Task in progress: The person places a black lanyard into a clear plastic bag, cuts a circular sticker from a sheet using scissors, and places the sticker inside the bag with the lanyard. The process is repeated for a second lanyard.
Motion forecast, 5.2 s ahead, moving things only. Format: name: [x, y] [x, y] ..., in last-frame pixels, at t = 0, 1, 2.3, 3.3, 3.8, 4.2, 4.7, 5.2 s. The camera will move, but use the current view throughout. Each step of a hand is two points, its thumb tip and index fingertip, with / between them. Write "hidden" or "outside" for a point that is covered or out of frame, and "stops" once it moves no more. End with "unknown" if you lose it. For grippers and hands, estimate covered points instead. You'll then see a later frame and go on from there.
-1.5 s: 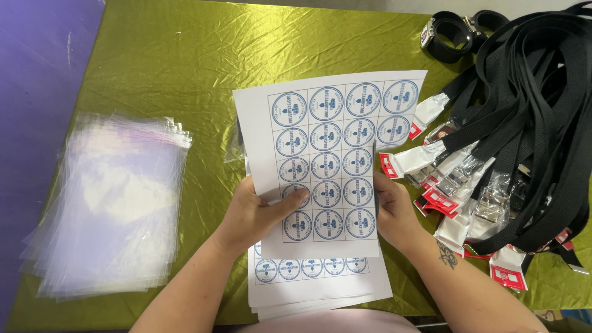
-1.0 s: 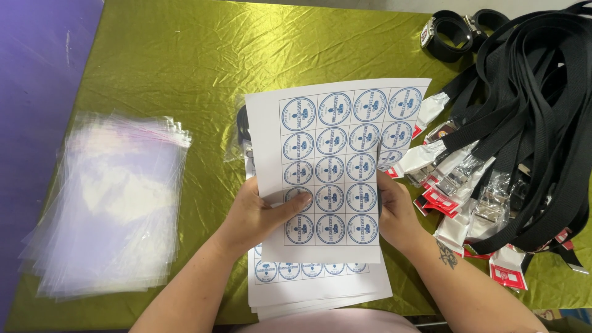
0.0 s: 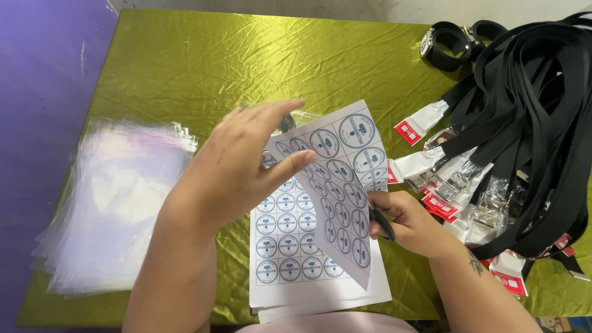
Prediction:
sheet of blue round stickers: [335, 199] [312, 228] [311, 233] [317, 237] [319, 241] [320, 244] [317, 246] [316, 248]
black-handled scissors: [375, 215] [361, 224] stops
strip of blue round stickers: [371, 171] [354, 189] [354, 191] [355, 193] [359, 197] [361, 198] stops
left hand: [316, 158]/[305, 103] [320, 184]/[287, 185] [325, 191]/[294, 188] [320, 197]/[351, 176] [327, 208]/[358, 185] [330, 211]/[360, 185] [333, 213]/[364, 186] [335, 213]/[366, 187]
right hand: [370, 229]/[363, 226] [361, 246]/[371, 234] [353, 243]/[376, 230] [350, 245]/[369, 236] [352, 249]/[375, 235] [350, 248]/[378, 235] stops

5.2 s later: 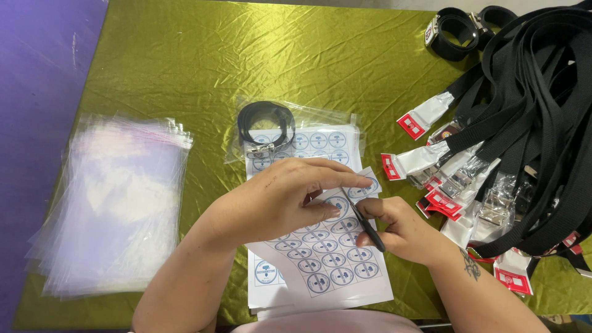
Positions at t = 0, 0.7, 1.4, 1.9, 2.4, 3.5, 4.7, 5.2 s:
black-handled scissors: [361, 219] [380, 187] [390, 188] [440, 161] [393, 181] [371, 210] stops
strip of blue round stickers: [365, 198] [331, 174] [338, 201] [335, 174] [329, 120] [306, 181] [316, 183] [316, 184]
single blue round sticker: hidden hidden hidden hidden hidden [340, 168] [352, 178] [352, 178]
left hand: [337, 210]/[370, 183] [313, 158]/[322, 136] [344, 189]/[368, 155] [334, 179]/[338, 165] [317, 120]/[312, 103] [339, 158]/[332, 169] [352, 170]/[347, 179] [352, 171]/[347, 179]
right hand: [352, 241]/[380, 229] [364, 207]/[369, 207] [365, 205]/[369, 204] [406, 167]/[404, 171] [358, 199]/[361, 186] [375, 243]/[346, 222] [367, 243]/[346, 221] [363, 240]/[347, 223]

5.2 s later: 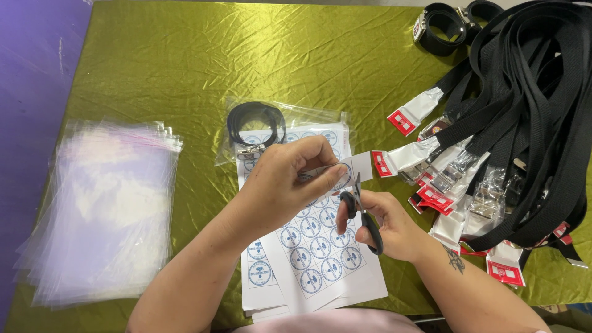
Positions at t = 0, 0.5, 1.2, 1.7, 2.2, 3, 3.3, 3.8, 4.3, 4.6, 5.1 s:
black-handled scissors: [359, 207] [357, 205] [357, 204] [359, 204] [357, 205] [357, 202] [362, 205] [350, 221] [350, 221] [350, 220] [347, 216]
strip of blue round stickers: [303, 182] [303, 182] [298, 191] [292, 198] [277, 205] [278, 210] [278, 201] [288, 205] stops
single blue round sticker: [339, 176] [337, 176] [337, 183] [340, 185] [333, 187] [335, 190] [331, 160] [343, 171] stops
left hand: [338, 168]/[334, 176] [338, 168]/[332, 177] [337, 179]/[330, 187] [332, 182]/[330, 188] [312, 186]/[307, 187] [312, 191]/[325, 185] [301, 171]/[324, 155] [308, 190]/[340, 164] [314, 196]/[344, 172] stops
right hand: [353, 237]/[338, 220] [347, 234]/[346, 228] [344, 230]/[344, 228] [347, 228]/[344, 225] [343, 225]/[349, 224] [344, 220]/[353, 223] [358, 232]/[354, 225] [355, 250]/[341, 241] [354, 250]/[340, 240] [353, 250]/[340, 240] [341, 245]/[347, 240]

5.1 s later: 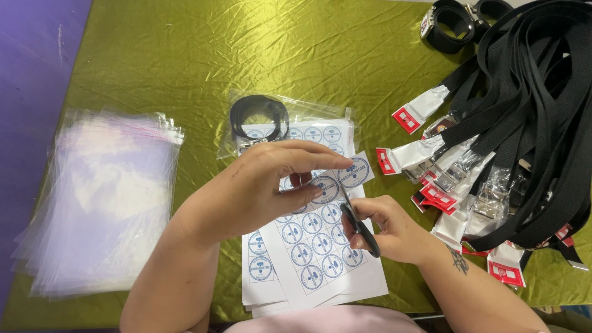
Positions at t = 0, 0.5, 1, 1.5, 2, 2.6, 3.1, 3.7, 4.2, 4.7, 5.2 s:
black-handled scissors: [352, 213] [351, 211] [351, 211] [350, 209] [342, 210] [334, 216] stops
strip of blue round stickers: [295, 202] [295, 204] [297, 209] [296, 209] [260, 171] [303, 216] [308, 239] stops
single blue round sticker: [353, 171] [353, 175] [356, 181] [356, 178] [308, 140] [341, 186] [374, 141] [327, 135] [307, 140] [273, 144] [272, 143]
left hand: [319, 193]/[351, 165] [320, 196]/[354, 170] [322, 201]/[357, 178] [322, 200]/[357, 176] [280, 164]/[305, 135] [313, 200]/[335, 182] [222, 141]/[216, 102] [238, 135]/[242, 115] [236, 135]/[242, 119] stops
right hand: [346, 242]/[351, 237] [344, 240]/[353, 239] [344, 241]/[352, 238] [346, 236]/[353, 235] [354, 224]/[363, 216] [341, 220]/[337, 173] [382, 140]/[380, 140] [334, 138]/[334, 129] [315, 142]/[312, 134] [287, 147]/[282, 140] [285, 144]/[282, 137]

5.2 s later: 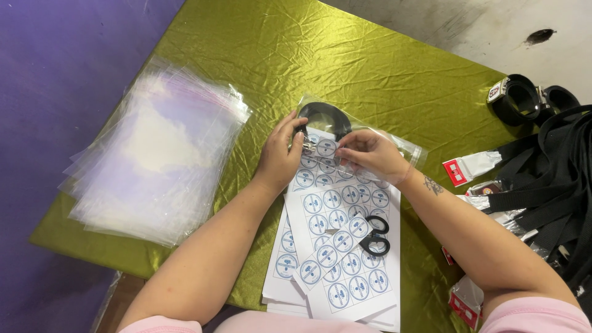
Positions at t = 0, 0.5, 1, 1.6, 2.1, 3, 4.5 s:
single blue round sticker: [326, 148] [314, 155] [329, 164] [348, 173] [392, 189] [359, 196] [362, 197]
clear bag with coiled black lanyard: [328, 132] [329, 132] [335, 138] [350, 144] [373, 163] [361, 166] [353, 179]
left hand: [299, 134]/[307, 121] [300, 134]/[308, 120] [316, 149]/[312, 117] [321, 138]/[316, 114] [336, 148]/[331, 117] [333, 142]/[329, 138] [331, 140]/[323, 150]
right hand: [338, 153]/[336, 146] [327, 160]/[338, 154] [438, 131]/[431, 112] [393, 142]/[396, 138] [424, 149]/[427, 145] [408, 174]/[415, 166] [376, 196]/[389, 191]

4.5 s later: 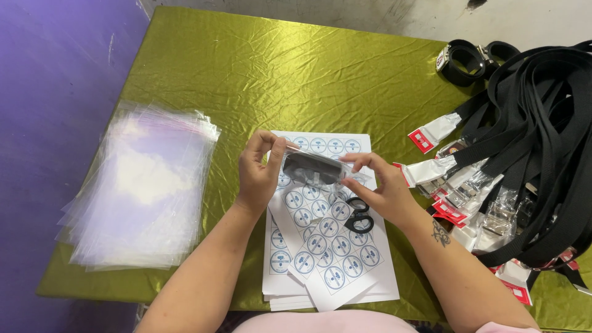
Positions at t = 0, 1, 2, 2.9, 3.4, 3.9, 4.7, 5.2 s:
single blue round sticker: [328, 185] [339, 181] [334, 119] [255, 70] [221, 38] hidden hidden [240, 8]
clear bag with coiled black lanyard: [314, 170] [327, 149] [314, 86] [253, 51] [222, 24] [218, 17] [212, 9] outside
left hand: [284, 139]/[281, 150] [312, 158]/[306, 151] [265, 91]/[260, 91] [225, 54]/[216, 49] [205, 28]/[174, 13] [221, 58]/[219, 31] [218, 48]/[205, 24] [261, 44]/[248, 10]
right hand: [344, 181]/[354, 173] [353, 162]/[346, 155] [352, 162]/[345, 150] [358, 170]/[351, 159] stops

